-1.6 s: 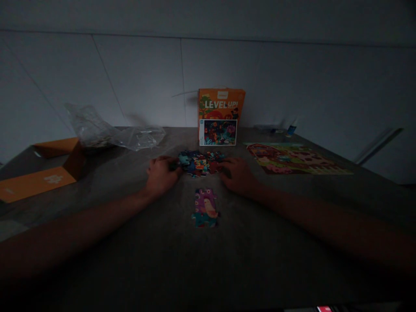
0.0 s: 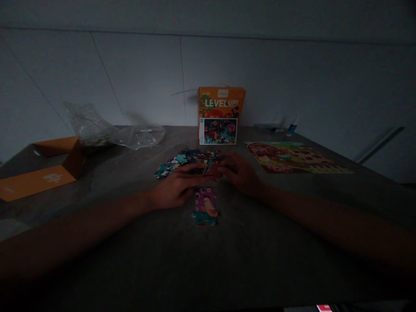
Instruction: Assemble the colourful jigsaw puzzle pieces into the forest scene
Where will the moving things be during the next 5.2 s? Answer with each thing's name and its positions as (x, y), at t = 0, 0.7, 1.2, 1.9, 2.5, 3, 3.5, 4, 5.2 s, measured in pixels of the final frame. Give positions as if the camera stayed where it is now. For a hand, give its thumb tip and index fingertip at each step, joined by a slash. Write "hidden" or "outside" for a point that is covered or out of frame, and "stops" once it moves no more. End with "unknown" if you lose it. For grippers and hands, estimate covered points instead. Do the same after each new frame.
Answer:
navy and crimson puzzle piece: (211, 166) (222, 158) (224, 160) (220, 160) (207, 164) (189, 159) (173, 162) (171, 162) hidden
red puzzle piece with an eye pattern: hidden hidden hidden hidden hidden (221, 160) (221, 160) (221, 160) (204, 169)
left hand: (191, 187)/(215, 179) (180, 169)/(185, 152) (183, 174)/(183, 157) (195, 180)/(202, 175) (194, 184)/(210, 169) (186, 168)/(193, 158) (176, 164)/(178, 159) (189, 179)/(200, 176) (194, 178)/(198, 163)
right hand: (218, 169)/(214, 157) (217, 164)/(222, 154) (219, 164)/(224, 163) (224, 166)/(226, 157) (215, 169)/(218, 175) (221, 163)/(218, 159) (221, 167)/(217, 160) (221, 167)/(219, 159) (209, 178)/(207, 160)

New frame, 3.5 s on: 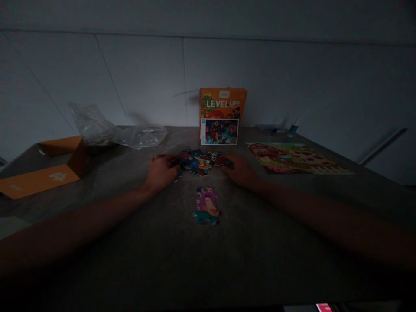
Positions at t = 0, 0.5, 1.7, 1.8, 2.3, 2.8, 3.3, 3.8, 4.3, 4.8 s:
red puzzle piece with an eye pattern: (222, 160) (223, 160) (206, 169) (201, 163) (182, 159) (180, 159) (178, 160) (178, 160) hidden hidden
blue, red and teal puzzle piece with orange back: hidden hidden hidden (222, 162) (222, 162) (224, 160) (207, 169) (206, 172) (192, 185) (193, 185)
left hand: (178, 164)/(179, 159) (191, 179)/(201, 176) (196, 178)/(200, 163) (193, 173)/(195, 159) (182, 166)/(176, 158) (183, 169)/(180, 155) (198, 177)/(202, 160) (198, 180)/(201, 165) (183, 159)/(184, 158) (198, 183)/(195, 183)
right hand: (222, 168)/(218, 160) (222, 167)/(221, 159) (210, 178)/(209, 160) (212, 173)/(213, 155) (219, 168)/(220, 162) (219, 165)/(223, 160) (211, 178)/(209, 166) (211, 183)/(208, 171) (215, 175)/(211, 165) (216, 176)/(210, 173)

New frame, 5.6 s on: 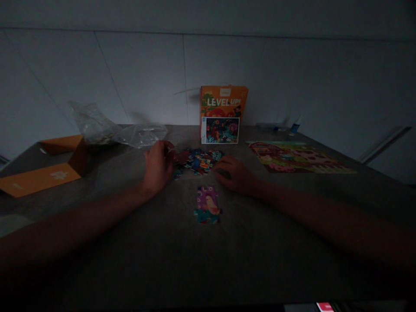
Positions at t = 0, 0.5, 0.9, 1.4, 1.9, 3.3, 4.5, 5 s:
blue, red and teal puzzle piece with orange back: (170, 153) (175, 161) (170, 160) (170, 160) hidden hidden hidden hidden
blue and orange puzzle piece: (203, 163) (203, 163) (203, 163) (203, 163) (203, 163) (200, 175) (178, 163) hidden
left hand: (171, 153)/(174, 151) (182, 163)/(181, 159) (196, 178)/(204, 174) (195, 176)/(200, 172) (196, 176)/(195, 163) (195, 171)/(197, 170) (182, 163)/(182, 160) (193, 174)/(193, 170)
right hand: (217, 174)/(212, 173) (216, 174)/(212, 173) (214, 176)/(207, 168) (214, 176)/(206, 171) (216, 177)/(207, 176) (221, 181)/(202, 172) (220, 177)/(208, 171) (219, 178)/(204, 175)

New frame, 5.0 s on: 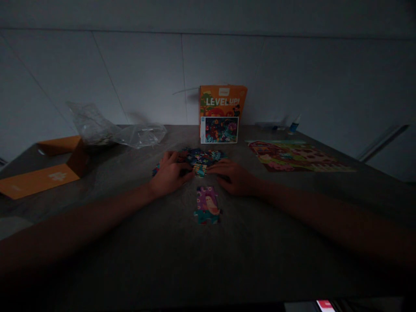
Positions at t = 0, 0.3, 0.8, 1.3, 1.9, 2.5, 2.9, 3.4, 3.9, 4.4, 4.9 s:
yellow and turquoise puzzle piece: (200, 170) (199, 168) (201, 167) (201, 168) (201, 168) (197, 163) (170, 153) (171, 156) stops
left hand: (193, 174)/(193, 170) (191, 171)/(190, 168) (191, 171)/(194, 167) (191, 171)/(199, 160) (191, 172)/(199, 160) (190, 169)/(194, 156) (175, 158)/(168, 146) (187, 166)/(191, 161) (193, 174)/(201, 169) (193, 176)/(202, 170) (194, 178)/(205, 176)
right hand: (218, 178)/(204, 175) (219, 178)/(203, 174) (219, 179)/(203, 176) (219, 179)/(203, 176) (219, 179)/(203, 176) (220, 176)/(205, 171) (223, 172)/(212, 166) (216, 176)/(206, 161) (213, 177)/(204, 166) stops

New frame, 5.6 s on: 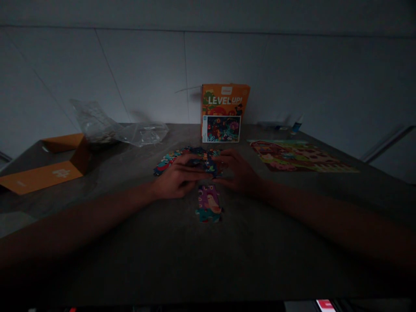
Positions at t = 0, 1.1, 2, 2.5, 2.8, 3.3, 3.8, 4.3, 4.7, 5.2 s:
dark navy patterned puzzle piece: (211, 166) (171, 157) (166, 160) (166, 160) hidden hidden hidden hidden hidden hidden
turquoise, blue and purple puzzle piece: hidden (207, 166) (210, 167) (211, 170) (209, 174) (206, 175) (201, 172) (201, 175) stops
left hand: (195, 180)/(212, 178) (175, 155)/(180, 153) (198, 177)/(203, 169) (200, 180)/(204, 160) (202, 185)/(208, 169) (203, 186)/(206, 174) (194, 168)/(200, 164) (197, 171)/(203, 168) stops
right hand: (211, 181)/(209, 159) (214, 175)/(210, 170) (215, 175)/(213, 161) (213, 179)/(211, 159) (212, 186)/(208, 166) (211, 187)/(207, 158) (212, 184)/(207, 177) (212, 183)/(207, 172) (212, 180)/(208, 177) (213, 190)/(211, 184)

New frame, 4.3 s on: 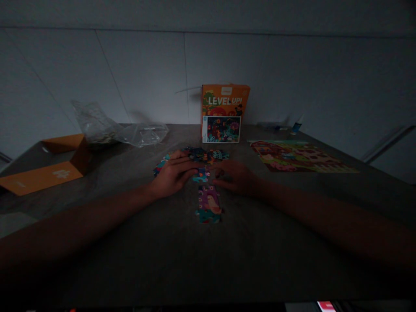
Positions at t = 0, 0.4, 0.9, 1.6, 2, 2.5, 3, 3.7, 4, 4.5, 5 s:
joined purple and teal puzzle section: (209, 205) (209, 205) (209, 205) (210, 204) (214, 195) (215, 195) (214, 196) stops
turquoise, blue and purple puzzle piece: (202, 175) (201, 176) (200, 176) (191, 174) (192, 176) (192, 178) (196, 189) stops
left hand: (198, 171)/(203, 169) (200, 173)/(200, 168) (199, 173)/(201, 168) (191, 162)/(191, 165) (189, 162)/(190, 166) (191, 164)/(191, 170) (199, 179)/(199, 180) (200, 193)/(202, 188) (199, 193)/(203, 189) stops
right hand: (213, 183)/(207, 172) (213, 181)/(208, 178) (213, 191)/(211, 184) (217, 218)/(208, 195) (222, 203)/(215, 187) (221, 205)/(212, 190) (221, 205)/(212, 189) (220, 206)/(211, 189) stops

